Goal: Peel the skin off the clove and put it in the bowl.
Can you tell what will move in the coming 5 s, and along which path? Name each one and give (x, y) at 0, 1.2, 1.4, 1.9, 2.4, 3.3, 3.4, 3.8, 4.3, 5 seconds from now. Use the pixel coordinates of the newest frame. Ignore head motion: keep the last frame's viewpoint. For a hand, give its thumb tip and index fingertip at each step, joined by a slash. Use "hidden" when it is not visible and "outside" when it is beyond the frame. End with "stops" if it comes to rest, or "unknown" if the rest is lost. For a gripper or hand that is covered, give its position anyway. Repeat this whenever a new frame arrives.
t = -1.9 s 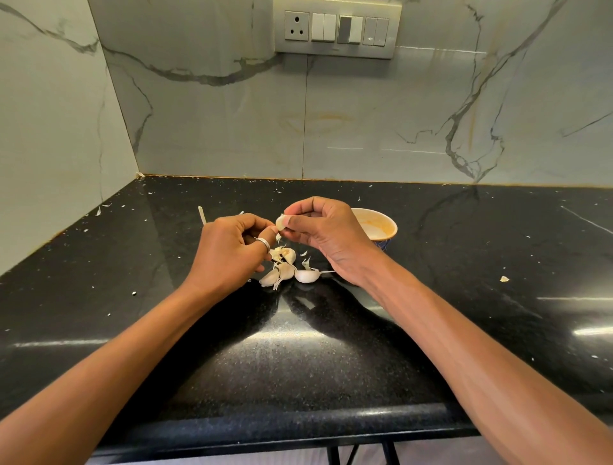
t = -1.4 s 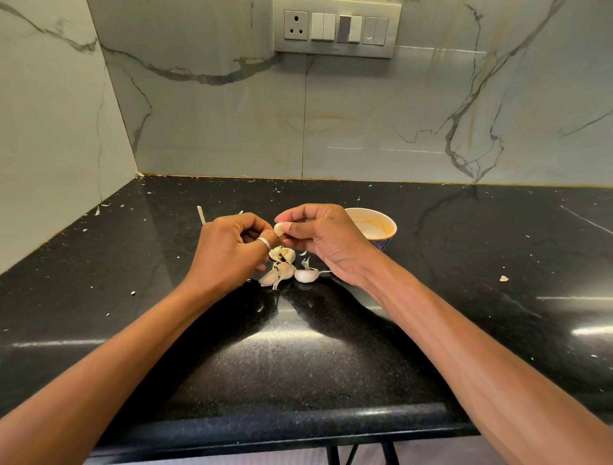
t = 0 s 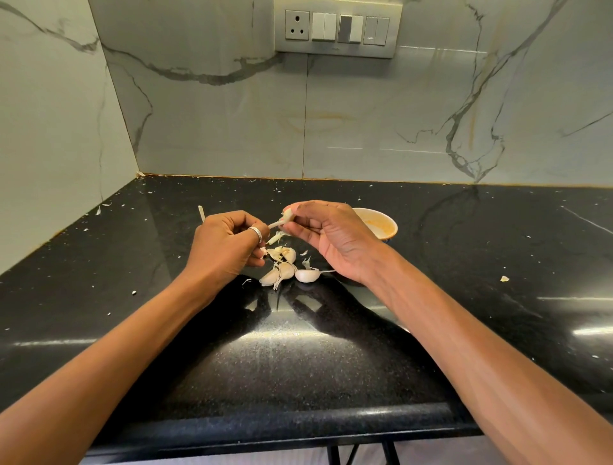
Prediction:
pale yellow garlic clove: (287, 216) (279, 223) (279, 222) (276, 226) (284, 220) (284, 229) (284, 229) (283, 227) (279, 220) (278, 233)
left hand: (260, 231)/(267, 237) (275, 224)/(276, 226) (270, 225)/(274, 226) (270, 225)/(270, 229) (267, 222)/(271, 221) (278, 231)/(274, 229) (277, 231)/(272, 231) (269, 227)/(265, 228) (271, 221)/(275, 216) (273, 228)/(275, 228)
right hand: (291, 212)/(286, 212) (277, 221)/(278, 228) (276, 231)/(276, 223) (275, 236)/(273, 225) (283, 221)/(278, 218) (281, 221)/(280, 226) (281, 222)/(280, 227) (282, 223)/(278, 226) (277, 232)/(273, 216) (275, 233)/(274, 230)

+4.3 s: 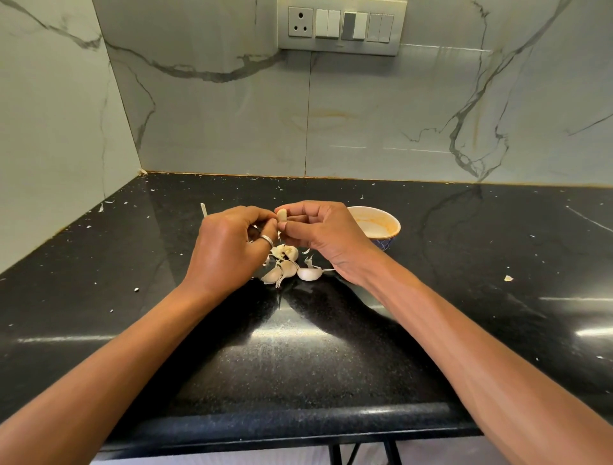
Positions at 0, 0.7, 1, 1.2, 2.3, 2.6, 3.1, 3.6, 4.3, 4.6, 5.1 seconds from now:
pale yellow garlic clove: (282, 218) (281, 231) (280, 230) (282, 230) (281, 229) (281, 228) (285, 220) (285, 218) (278, 225) (277, 222) (285, 217)
left hand: (274, 219)/(277, 214) (276, 226)/(277, 225) (275, 227)/(279, 227) (277, 228)/(280, 225) (273, 226)/(277, 228) (268, 220)/(272, 225) (254, 218)/(267, 217) (266, 217)/(264, 212) (269, 219)/(273, 222) (267, 217)/(270, 223) (282, 226)/(285, 207)
right hand: (280, 230)/(276, 214) (277, 231)/(277, 228) (278, 233)/(279, 230) (277, 233)/(272, 230) (280, 235)/(277, 228) (280, 234)/(273, 224) (284, 226)/(279, 212) (285, 225)/(278, 210) (279, 229)/(272, 221) (282, 227)/(274, 222) (291, 215)/(280, 214)

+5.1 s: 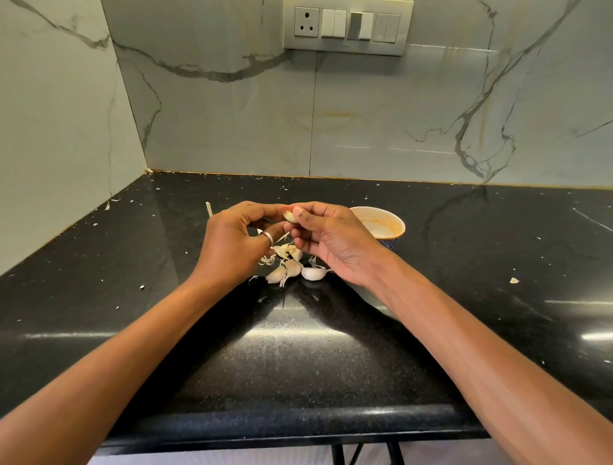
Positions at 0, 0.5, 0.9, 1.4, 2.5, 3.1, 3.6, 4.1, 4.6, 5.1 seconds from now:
pale yellow garlic clove: (290, 217) (285, 216) (286, 221) (283, 226) (284, 220) (284, 216) (293, 214) (291, 212) (309, 189) (362, 218)
left hand: (286, 226)/(290, 207) (279, 216)/(281, 210) (279, 219)/(280, 216) (279, 222)/(276, 225) (278, 223)/(275, 219) (278, 217)/(275, 217) (266, 209)/(263, 205) (277, 216)/(271, 212) (286, 198)/(276, 196) (278, 209)/(258, 213)
right hand: (295, 215)/(284, 214) (289, 217)/(279, 218) (288, 210)/(283, 225) (284, 215)/(281, 233) (285, 232)/(276, 224) (283, 228)/(279, 213) (292, 224)/(287, 208) (291, 219)/(287, 207) (307, 195)/(305, 186) (371, 209)/(357, 212)

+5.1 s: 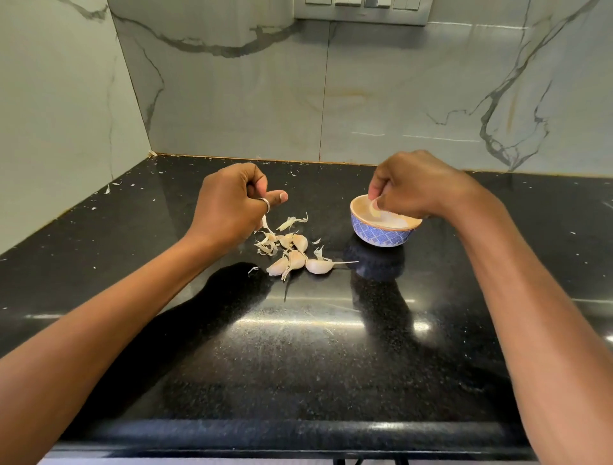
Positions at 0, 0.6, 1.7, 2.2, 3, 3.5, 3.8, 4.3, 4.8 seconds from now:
slender garlic clove with papery tail: (301, 243) (301, 243) (300, 222) (294, 201) (296, 193) (293, 196) (294, 202) stops
plump pinkish-white garlic clove: (319, 266) (319, 266) (340, 268) stops
left hand: (282, 195)/(259, 199) (262, 200)/(274, 198) (280, 205)/(290, 198) (291, 199)/(294, 197) (297, 207)/(295, 195) (304, 209)/(309, 193) (299, 211)/(315, 207) (297, 216)/(299, 227) (297, 215)/(290, 227)
right hand: (384, 197)/(368, 200) (297, 210)/(288, 205) (302, 222)/(293, 219) (294, 204)/(294, 198) (295, 193)/(294, 187) (303, 192)/(294, 193) (300, 194)/(295, 202) (298, 197)/(294, 208) (299, 197)/(299, 207)

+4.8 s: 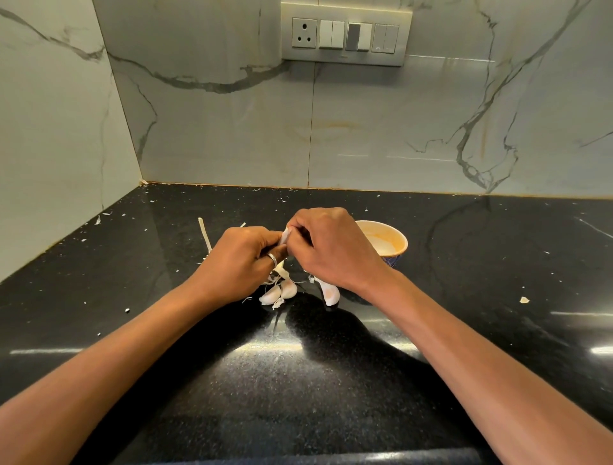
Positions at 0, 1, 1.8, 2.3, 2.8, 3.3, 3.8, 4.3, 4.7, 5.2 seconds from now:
slender garlic clove with papery tail: (285, 236) (284, 236) (284, 235) (282, 236) (281, 237) (280, 235) (280, 234) (278, 229) (272, 222) (258, 209)
left hand: (289, 244)/(282, 255) (291, 241)/(284, 253) (289, 243)/(292, 247) (287, 243)/(287, 251) (280, 244)/(282, 254) (282, 241)/(286, 228) (283, 230)/(288, 230) (281, 234)/(286, 219) (271, 223)/(277, 212) (253, 209)/(257, 199)
right hand: (290, 226)/(291, 236) (292, 229)/(286, 236) (282, 233)/(288, 232) (281, 232)/(286, 236) (278, 234)/(282, 239) (283, 234)/(287, 237) (287, 234)/(290, 234) (286, 228)/(286, 215) (285, 230)/(287, 213) (288, 235)/(287, 221)

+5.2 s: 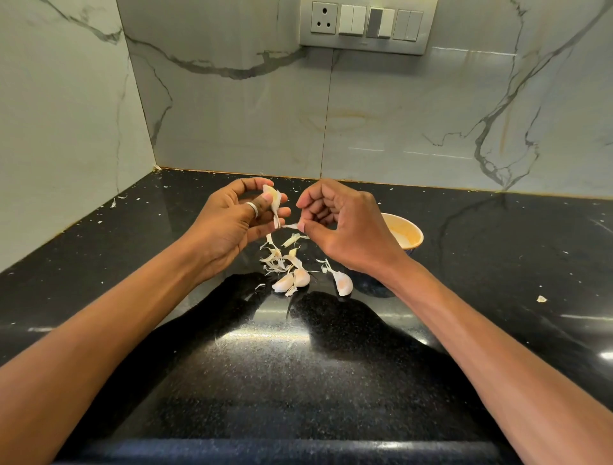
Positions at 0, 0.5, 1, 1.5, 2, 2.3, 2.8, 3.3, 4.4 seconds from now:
slender garlic clove with papery tail: (273, 197) (285, 202) (294, 207) (287, 200) (290, 201) (289, 204) (284, 197) (294, 204) (297, 209)
left hand: (268, 196)/(272, 187) (278, 200)/(284, 191) (293, 210)/(295, 199) (283, 201)/(286, 192) (283, 199)/(284, 191) (284, 202)/(284, 195) (278, 192)/(280, 187) (294, 207)/(297, 196) (303, 222)/(302, 206)
right hand: (303, 224)/(303, 209) (296, 218)/(303, 215) (300, 213)/(305, 210) (298, 222)/(303, 226) (296, 221)/(299, 223) (296, 223)/(298, 226) (310, 226)/(307, 226) (297, 214)/(303, 204) (299, 210)/(304, 208)

